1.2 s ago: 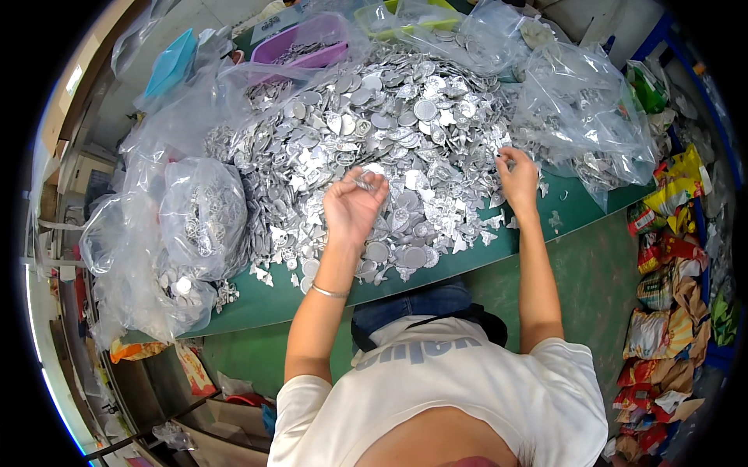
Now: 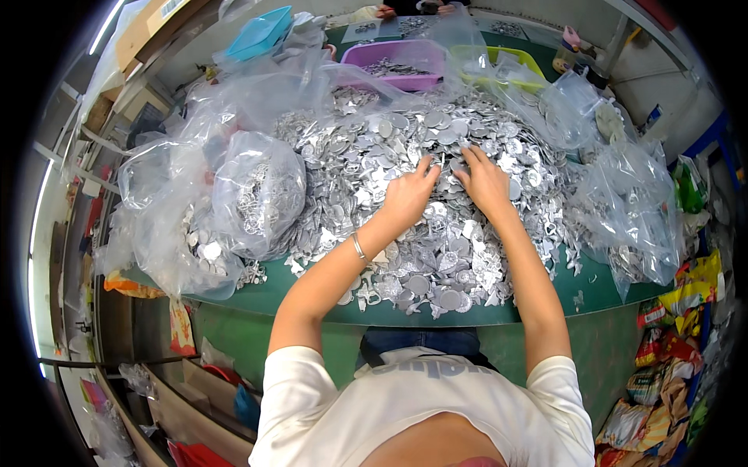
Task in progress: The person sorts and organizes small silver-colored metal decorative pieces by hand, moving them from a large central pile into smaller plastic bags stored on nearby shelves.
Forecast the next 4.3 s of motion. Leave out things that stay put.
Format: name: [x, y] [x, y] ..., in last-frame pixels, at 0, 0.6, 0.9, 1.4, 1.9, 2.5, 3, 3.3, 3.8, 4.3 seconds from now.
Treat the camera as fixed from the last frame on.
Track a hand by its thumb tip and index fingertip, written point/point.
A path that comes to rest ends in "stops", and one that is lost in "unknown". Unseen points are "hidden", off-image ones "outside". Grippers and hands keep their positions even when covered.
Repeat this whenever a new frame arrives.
stack of round silver medallions: hidden hidden hidden hidden hidden hidden hidden [391, 246] [392, 280] [406, 286]
handful of mixed silver metal pieces: hidden [419, 125] [424, 128] [427, 144] [423, 155] [425, 186] [430, 231] hidden hidden hidden
left hand: [425, 187]/[434, 172] [402, 138]/[395, 117] [416, 145]/[408, 121] [421, 164]/[410, 135] [420, 164]/[409, 138] [422, 202]/[414, 166] [414, 249]/[420, 231] [396, 250]/[401, 238] [395, 259]/[405, 248] [402, 268]/[417, 250]
right hand: [459, 173]/[466, 149] [432, 119]/[451, 116] [431, 126]/[446, 117] [438, 139]/[443, 126] [421, 160]/[424, 139] [435, 197]/[425, 179] [443, 246]/[443, 236] [473, 233]/[477, 229] [474, 217]/[480, 217] [461, 244]/[471, 226]

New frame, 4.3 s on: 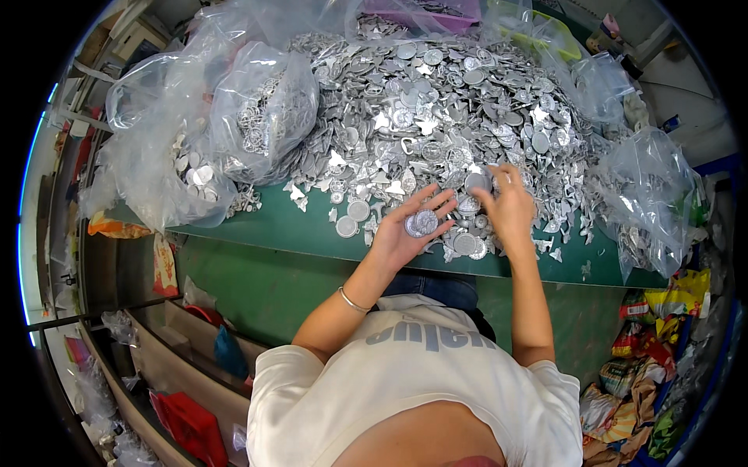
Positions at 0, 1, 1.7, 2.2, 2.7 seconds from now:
stack of round silver medallions: [421, 223] hidden [424, 212] [440, 218] [424, 220]
bunch of round silver discs: [478, 183] [482, 186] [524, 196] [530, 217] [563, 176]
left hand: [420, 202]/[436, 186] [429, 195]/[430, 186] [421, 175]/[430, 182] [444, 194]/[451, 181] [433, 196]/[433, 173]
right hand: [482, 187]/[495, 171] [478, 191]/[495, 179] [518, 201]/[516, 198] [552, 200]/[544, 196] [575, 148]/[567, 147]

